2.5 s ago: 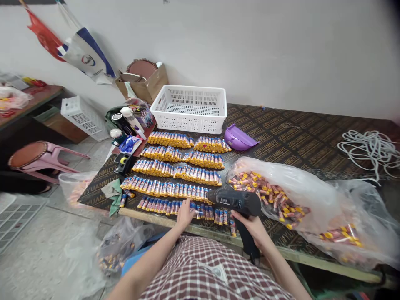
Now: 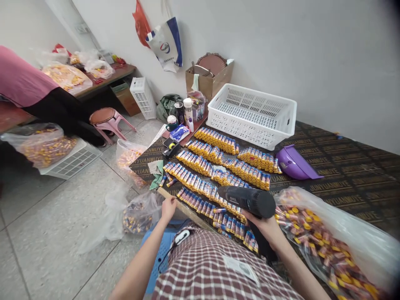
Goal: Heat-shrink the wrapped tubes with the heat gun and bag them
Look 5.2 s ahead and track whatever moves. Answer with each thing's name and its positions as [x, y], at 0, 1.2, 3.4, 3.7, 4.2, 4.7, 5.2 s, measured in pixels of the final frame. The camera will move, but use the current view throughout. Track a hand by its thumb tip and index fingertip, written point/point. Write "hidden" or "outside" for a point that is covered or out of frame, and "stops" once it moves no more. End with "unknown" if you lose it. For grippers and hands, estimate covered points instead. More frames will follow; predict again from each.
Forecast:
black heat gun: [252, 202] [280, 215] [196, 163] [230, 180] [220, 184] [209, 188] [321, 250]
left hand: [175, 201]/[176, 200] [197, 182]/[187, 167] [185, 206]/[181, 194] [175, 188]/[175, 185] [179, 170]/[178, 164] [173, 187]/[171, 182] [193, 190]/[194, 186]
right hand: [242, 211]/[243, 207] [268, 221]/[269, 223] [192, 172]/[194, 173] [223, 189]/[226, 189] unknown

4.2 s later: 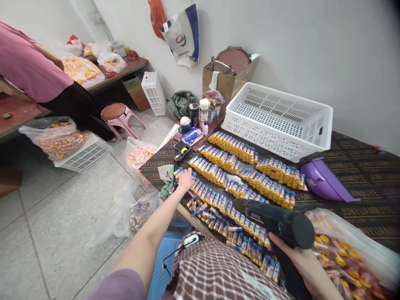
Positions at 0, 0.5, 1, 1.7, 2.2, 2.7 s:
black heat gun: [246, 212] [234, 216] outside outside outside outside
left hand: [192, 180]/[190, 172] [184, 196]/[182, 190] [208, 206]/[209, 201] [276, 266]/[287, 257] [250, 247]/[253, 243] [263, 235]/[254, 214]

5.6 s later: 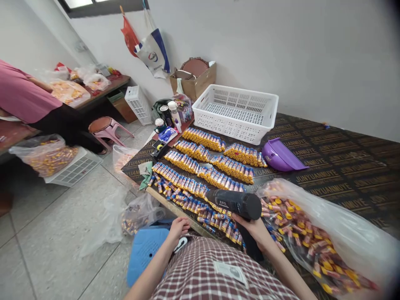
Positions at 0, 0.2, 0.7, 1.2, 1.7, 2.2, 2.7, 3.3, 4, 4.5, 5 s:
black heat gun: hidden [227, 196] [216, 185] [258, 211] [295, 246] [255, 212] [219, 184] [181, 164] [167, 156] [169, 163] [191, 177]
left hand: [188, 221]/[188, 219] [183, 215]/[183, 214] [179, 196]/[181, 193] [206, 193]/[199, 177] [202, 190]/[202, 181] [199, 207]/[196, 196] [196, 210]/[194, 200] [152, 194]/[153, 192] [142, 182]/[144, 178] unknown

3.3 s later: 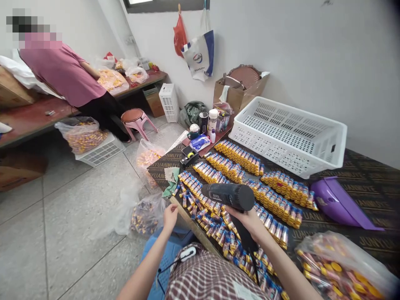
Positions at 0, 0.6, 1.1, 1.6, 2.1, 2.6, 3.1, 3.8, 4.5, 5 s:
black heat gun: [233, 196] [215, 181] [216, 189] [244, 218] [281, 255] [266, 236] [242, 221] [220, 197] [230, 201] hidden
left hand: [177, 209]/[179, 206] [170, 192]/[172, 188] unknown
right hand: [227, 208]/[227, 205] [209, 192]/[209, 189] [212, 200]/[211, 196] unknown

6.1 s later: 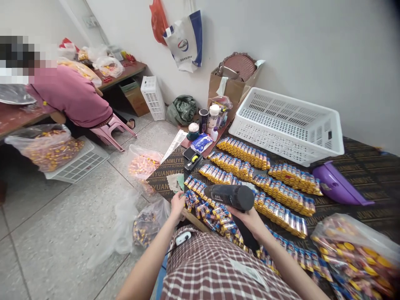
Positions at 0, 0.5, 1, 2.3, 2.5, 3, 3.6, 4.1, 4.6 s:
black heat gun: [233, 197] [295, 242] [352, 259] [304, 215] [286, 208] outside outside outside outside
left hand: [184, 197]/[184, 193] [196, 191]/[197, 189] [216, 211]/[216, 207] [201, 216]/[200, 213] [204, 214]/[205, 211] [252, 226]/[252, 223] [261, 232]/[259, 220] [293, 252]/[287, 241] [279, 242]/[275, 234]
right hand: [229, 208]/[228, 202] [288, 250]/[283, 248] [341, 267]/[330, 264] [299, 224]/[291, 222] [285, 221]/[278, 216] outside outside outside outside

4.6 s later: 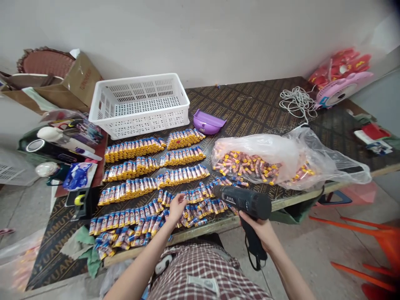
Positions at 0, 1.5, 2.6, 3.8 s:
black heat gun: [248, 203] [281, 219] [288, 221] [268, 205]
left hand: [187, 199]/[186, 195] [214, 191]/[202, 184] [229, 206]/[229, 196] [212, 180]/[213, 175]
right hand: [240, 213]/[240, 213] [269, 225]/[268, 224] [274, 225]/[275, 224] [259, 215]/[260, 214]

